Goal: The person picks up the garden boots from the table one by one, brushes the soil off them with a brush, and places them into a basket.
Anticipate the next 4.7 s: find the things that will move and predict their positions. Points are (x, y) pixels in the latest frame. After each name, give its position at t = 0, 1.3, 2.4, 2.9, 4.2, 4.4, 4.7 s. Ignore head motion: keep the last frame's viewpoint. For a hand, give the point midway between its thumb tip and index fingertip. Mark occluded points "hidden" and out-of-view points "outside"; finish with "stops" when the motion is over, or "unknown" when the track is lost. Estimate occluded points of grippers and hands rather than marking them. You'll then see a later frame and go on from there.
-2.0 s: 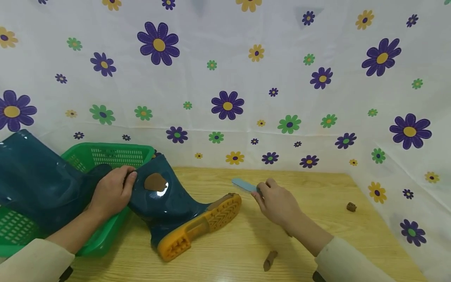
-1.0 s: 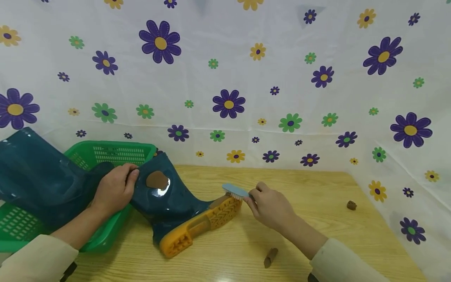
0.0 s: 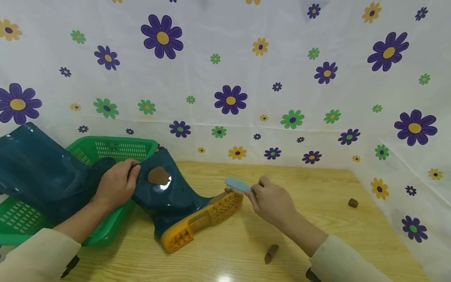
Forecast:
light blue brush: (242, 186) (232, 191) (228, 193) (225, 191) (269, 192) (269, 191) (268, 188)
right hand: (242, 190) (233, 193) (230, 194) (226, 192) (267, 193) stops

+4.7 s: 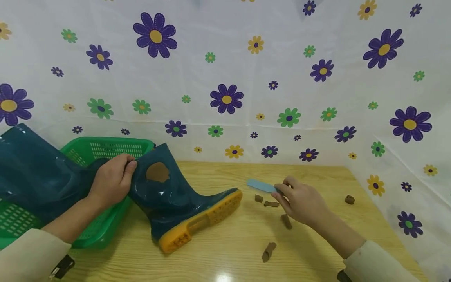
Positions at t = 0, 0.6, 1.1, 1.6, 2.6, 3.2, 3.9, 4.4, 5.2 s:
teal rubber boot with yellow sole: (176, 204) (189, 220) stops
light blue brush: (265, 187) (245, 189) (226, 194) (205, 191) (193, 185) (191, 187) (189, 184) (193, 186) (180, 185)
brown soil clump: (157, 172) (181, 181) (175, 184) (177, 182) (176, 178) stops
left hand: (135, 162) (158, 165) (160, 167) stops
right hand: (264, 190) (246, 190) (228, 191) (209, 189) (201, 183) (200, 185) (198, 183) (198, 184) (189, 183)

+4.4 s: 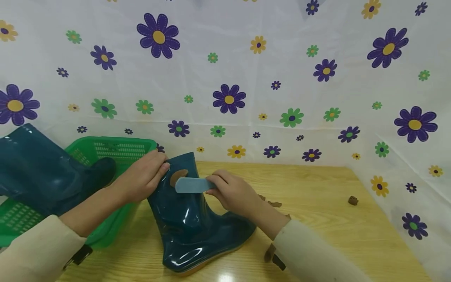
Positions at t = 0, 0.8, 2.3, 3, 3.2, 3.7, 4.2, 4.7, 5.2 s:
teal rubber boot with yellow sole: (190, 220) (189, 222) (189, 220) (189, 222) (189, 221) (189, 220) (188, 199) (185, 186) (195, 199)
light blue brush: (196, 186) (182, 185) (231, 184) (188, 194) (213, 187) (253, 172) stops
brown soil clump: (179, 176) (180, 174) (188, 182) (189, 180) (215, 172) (209, 163) stops
left hand: (165, 167) (164, 168) (164, 165) (164, 167) (164, 166) (169, 169) (169, 155) (177, 160) (183, 186)
right hand: (200, 183) (191, 183) (232, 183) (199, 191) (218, 187) (254, 175) stops

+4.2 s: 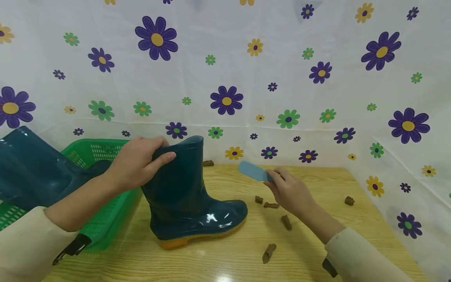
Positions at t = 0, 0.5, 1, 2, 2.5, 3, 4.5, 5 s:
teal rubber boot with yellow sole: (186, 200) (183, 186) (194, 199) (195, 227) (195, 227) (197, 226) (192, 221) (192, 222)
light blue brush: (256, 173) (255, 174) (254, 175) (254, 177) (253, 177) (252, 180) (245, 174) (249, 169)
left hand: (167, 156) (175, 161) (181, 186) (176, 194) (175, 200) (179, 197) (167, 192) (166, 192)
right hand: (256, 176) (255, 178) (254, 178) (253, 179) (252, 180) (252, 182) (243, 176) (247, 172)

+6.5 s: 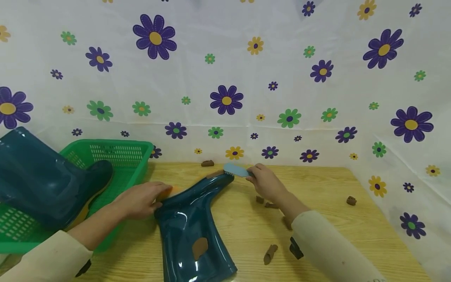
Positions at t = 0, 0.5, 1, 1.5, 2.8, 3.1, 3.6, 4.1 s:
light blue brush: (240, 172) (237, 171) (235, 166) (226, 167) (234, 173) (228, 175) (210, 213) (206, 234)
right hand: (239, 172) (236, 171) (234, 167) (227, 168) (235, 172) (230, 175) (213, 206) (209, 224)

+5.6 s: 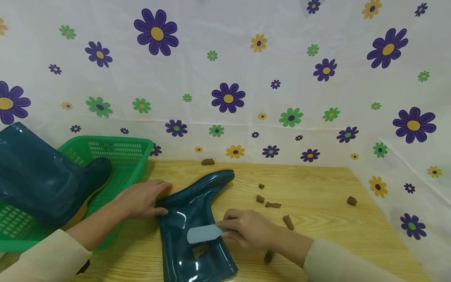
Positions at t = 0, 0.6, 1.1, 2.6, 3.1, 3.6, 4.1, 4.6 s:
light blue brush: (207, 233) (211, 259) (210, 240) (273, 214) (262, 212) (254, 202) (267, 196) (290, 191)
brown soil clump: (200, 250) hidden hidden (265, 222) (261, 219) stops
left hand: (167, 195) (167, 195) (167, 195) (167, 194) (166, 194) (166, 193) (170, 192) (182, 208)
right hand: (213, 227) (215, 244) (213, 230) (271, 209) (262, 207) (254, 200) (265, 195) (287, 192)

